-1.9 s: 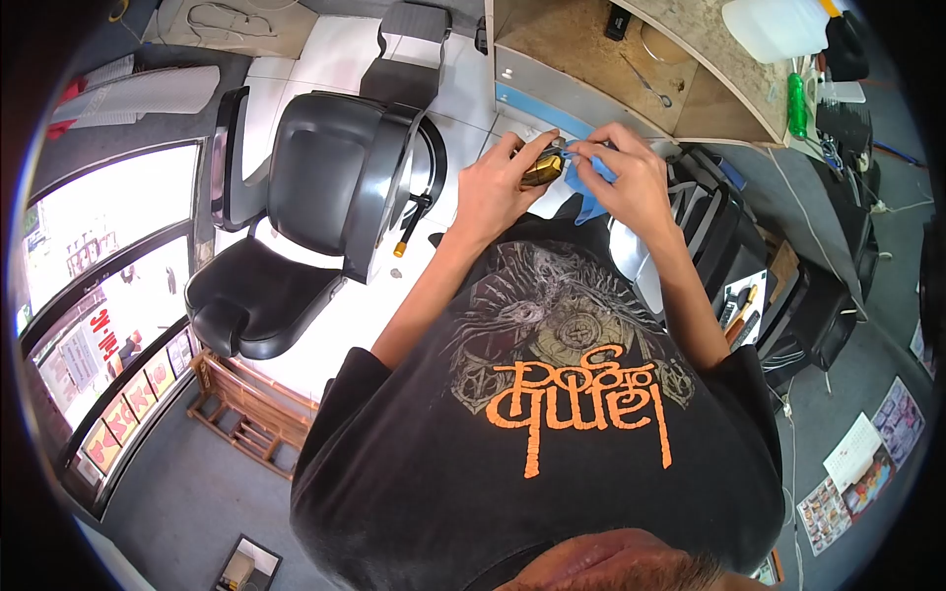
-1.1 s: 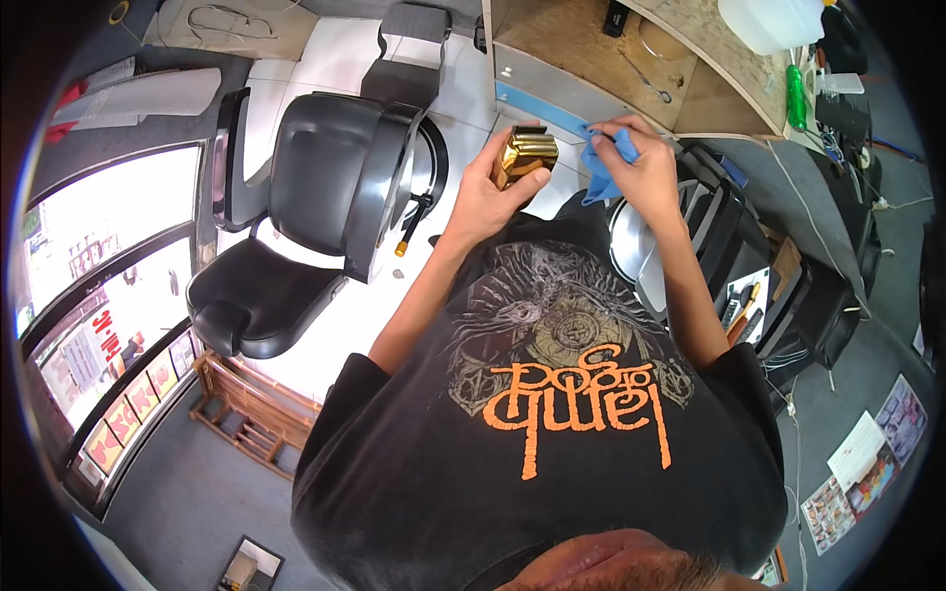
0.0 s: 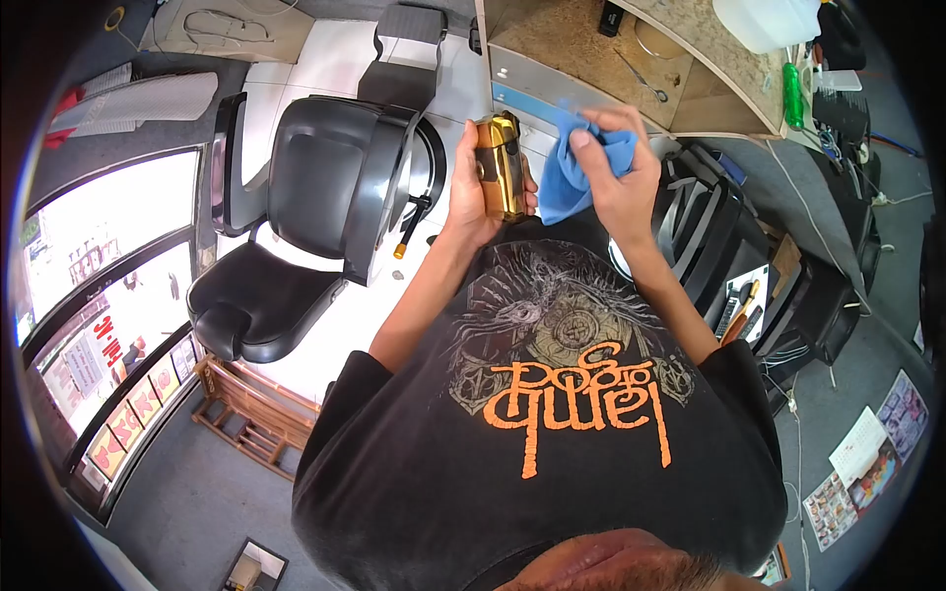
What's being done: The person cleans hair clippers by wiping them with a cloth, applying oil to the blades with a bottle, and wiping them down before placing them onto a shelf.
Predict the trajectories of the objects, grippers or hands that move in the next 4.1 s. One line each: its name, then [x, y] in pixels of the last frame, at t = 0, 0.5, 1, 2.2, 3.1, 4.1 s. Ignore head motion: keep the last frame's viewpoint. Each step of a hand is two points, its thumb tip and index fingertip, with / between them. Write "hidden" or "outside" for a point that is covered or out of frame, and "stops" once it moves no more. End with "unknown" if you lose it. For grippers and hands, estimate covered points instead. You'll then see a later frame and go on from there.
gold foil shaver: [501, 167] [508, 139] hidden [493, 144] [491, 139] [547, 55]
blue cloth: [576, 167] [511, 183] [492, 153] [610, 118] [554, 207] [566, 110]
left hand: [454, 124]/[518, 151] [478, 138]/[521, 145] [444, 137]/[500, 125] [444, 126]/[488, 122] [495, 109]/[510, 114] [493, 137]/[496, 135]
right hand: [575, 136]/[577, 119] [523, 211]/[516, 198] [500, 185]/[493, 168] [617, 125]/[600, 127] [542, 170]/[537, 167] [554, 67]/[554, 78]

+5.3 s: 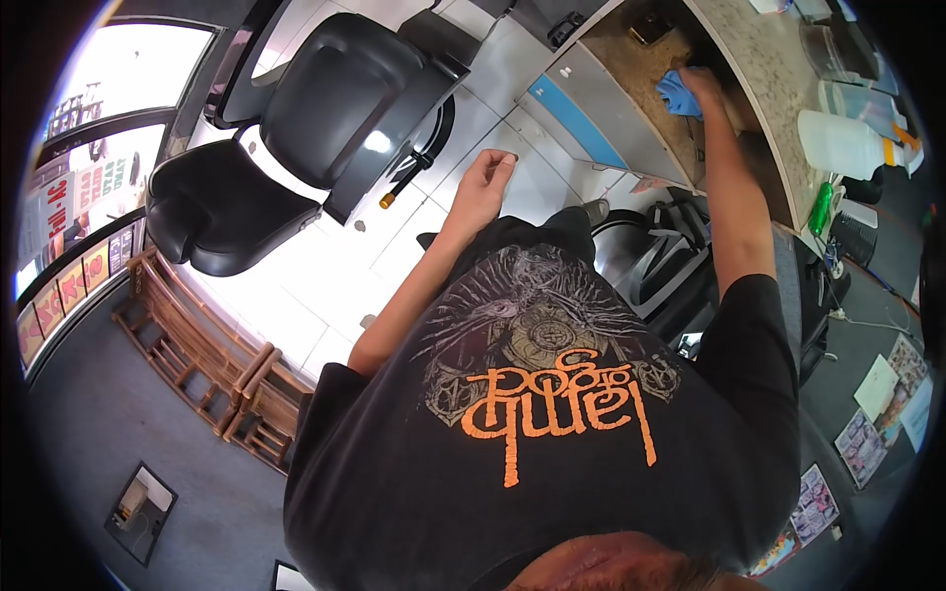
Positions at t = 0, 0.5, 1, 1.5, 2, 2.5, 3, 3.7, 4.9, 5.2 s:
blue cloth: [678, 93] [618, 192] [636, 232] [681, 145] [630, 152] [646, 156] [652, 176] [644, 167] [629, 170] [624, 168]
black hair clipper: [696, 59] [652, 126] [605, 132] [596, 146] [619, 140] [615, 175] [603, 152] [613, 160] [611, 184] [614, 176]
left hand: [511, 160]/[513, 161] [570, 148]/[562, 138] [578, 106]/[606, 127] [544, 110]/[585, 119] [598, 143]/[607, 142] [583, 135]/[613, 193] [606, 175]/[617, 148] [602, 152]/[619, 154] [598, 155]/[605, 168] [607, 164]/[601, 165]
right hand: [673, 62]/[688, 71] [628, 152]/[632, 167] [660, 188]/[638, 193] [645, 199]/[656, 126] [617, 149]/[628, 134] [649, 138]/[637, 152] [697, 161]/[638, 148] [688, 160]/[636, 140] [653, 141]/[622, 136] [643, 139]/[613, 141]

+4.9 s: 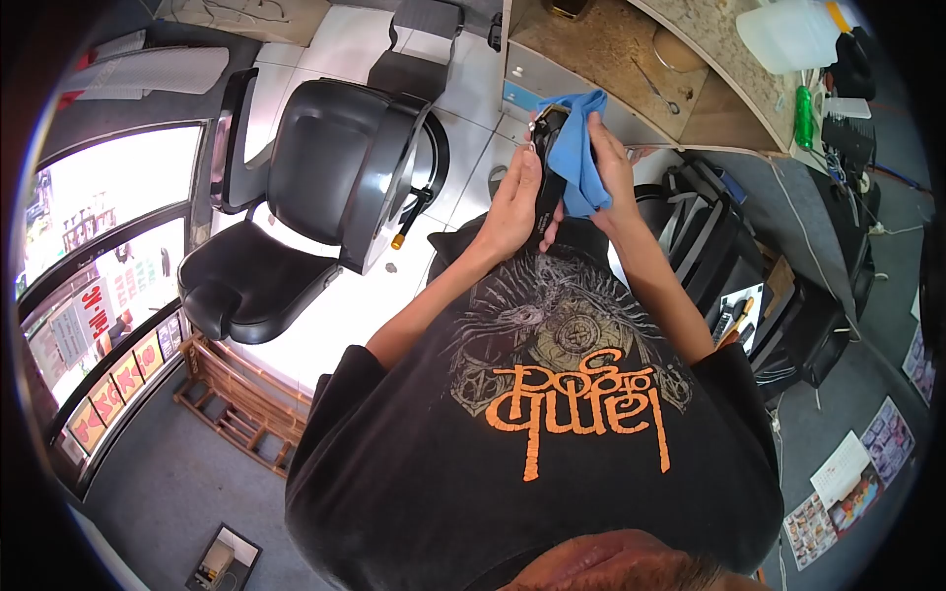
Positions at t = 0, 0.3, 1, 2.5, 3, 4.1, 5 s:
blue cloth: [578, 151] [573, 151] [549, 136] [551, 136] [593, 170] [652, 121] [596, 127]
black hair clipper: [545, 174] [547, 165] [532, 177] [524, 165] [512, 154] [528, 158] [541, 187]
left hand: [528, 151]/[553, 158] [540, 155]/[550, 156] [530, 141]/[543, 163] [496, 134]/[546, 175] [456, 121]/[540, 132] [484, 122]/[540, 193] [501, 147]/[589, 177]
right hand: [589, 113]/[561, 120] [580, 116]/[555, 128] [567, 129]/[557, 112] [551, 130]/[556, 107] [604, 113]/[581, 119] [643, 127]/[631, 90] [610, 113]/[579, 101]

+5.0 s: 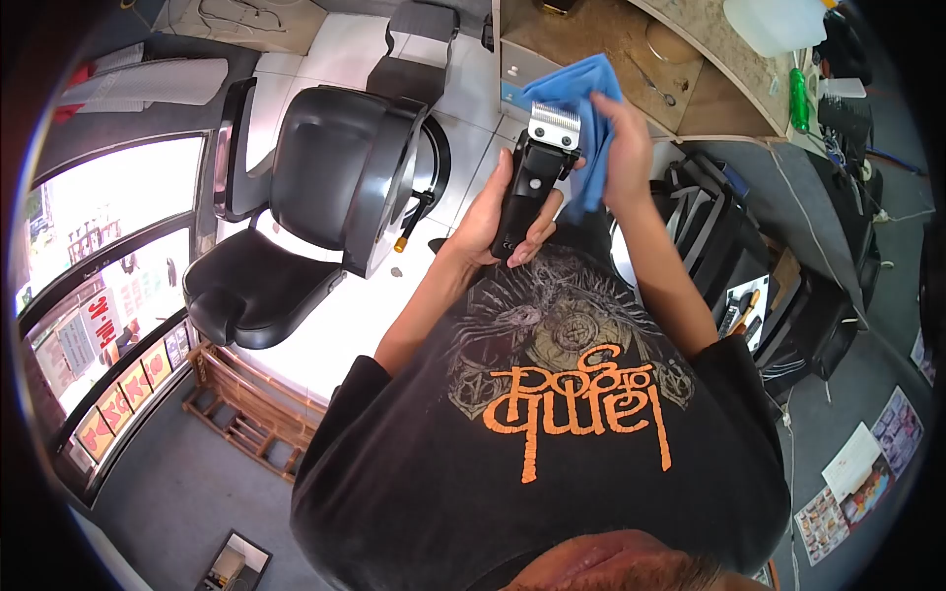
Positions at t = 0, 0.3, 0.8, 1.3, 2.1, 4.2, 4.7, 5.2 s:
blue cloth: [587, 118] [626, 126] [559, 248] [502, 165] [610, 67] [601, 67] stops
black hair clipper: [534, 180] [511, 153] [493, 134] [476, 103] [512, 147] [536, 178] [538, 171] [543, 178]
left hand: [492, 141]/[582, 169] [478, 116]/[540, 125] [443, 99]/[520, 98] [432, 96]/[496, 91] [479, 99]/[533, 120] [546, 139]/[552, 160] [542, 132]/[550, 154] [529, 128]/[581, 160]
right hand: [600, 104]/[569, 94] [636, 122]/[626, 90] [584, 245]/[542, 234] [513, 196]/[486, 168] [645, 58]/[628, 50] unknown

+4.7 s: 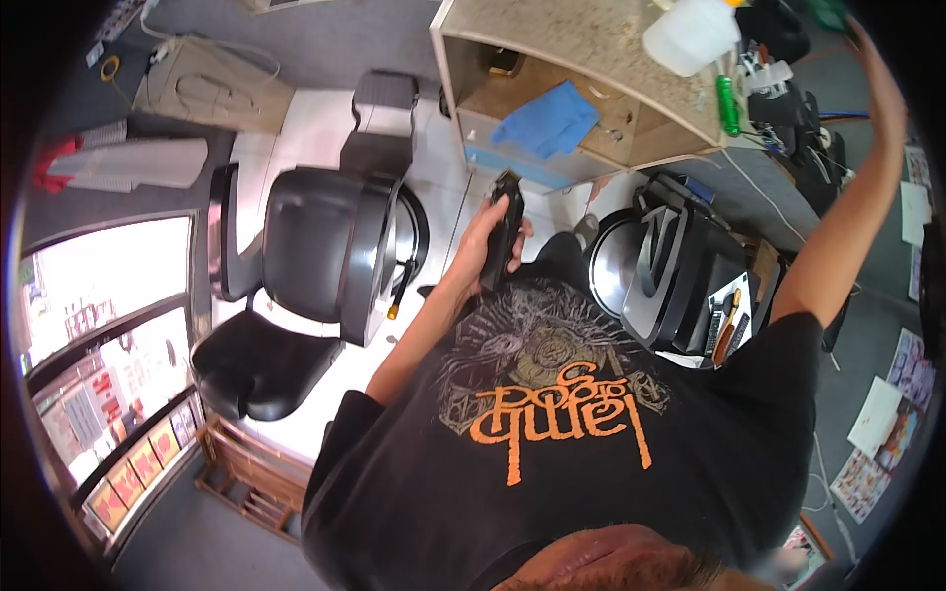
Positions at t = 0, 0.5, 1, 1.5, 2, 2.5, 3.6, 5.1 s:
green oil bottle with red nozzle: [828, 15] [578, 202] [563, 200] [564, 199] [569, 200] [569, 198] [671, 173] hidden
left hand: [501, 196]/[511, 213] [488, 195]/[539, 213] [482, 198]/[537, 216] [483, 197]/[538, 214] [481, 194]/[536, 210] [483, 195]/[537, 211] [483, 196]/[530, 205] [502, 218]/[510, 219]

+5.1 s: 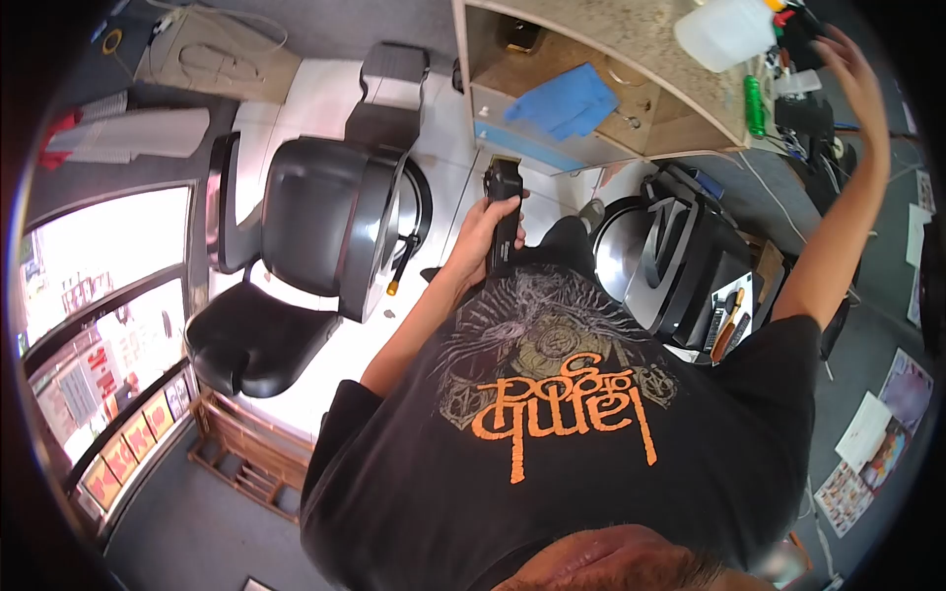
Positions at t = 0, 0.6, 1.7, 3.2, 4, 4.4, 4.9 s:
black hair clipper: [503, 214] [524, 196] [519, 207] stops
left hand: [516, 200]/[523, 201] [535, 207]/[531, 186] [486, 173]/[535, 205] [487, 174]/[535, 193] [476, 173]/[532, 178] [480, 172]/[535, 180] [488, 173]/[530, 198]
right hand: [821, 39]/[823, 26] [561, 182]/[550, 176] [588, 108]/[602, 105] stops

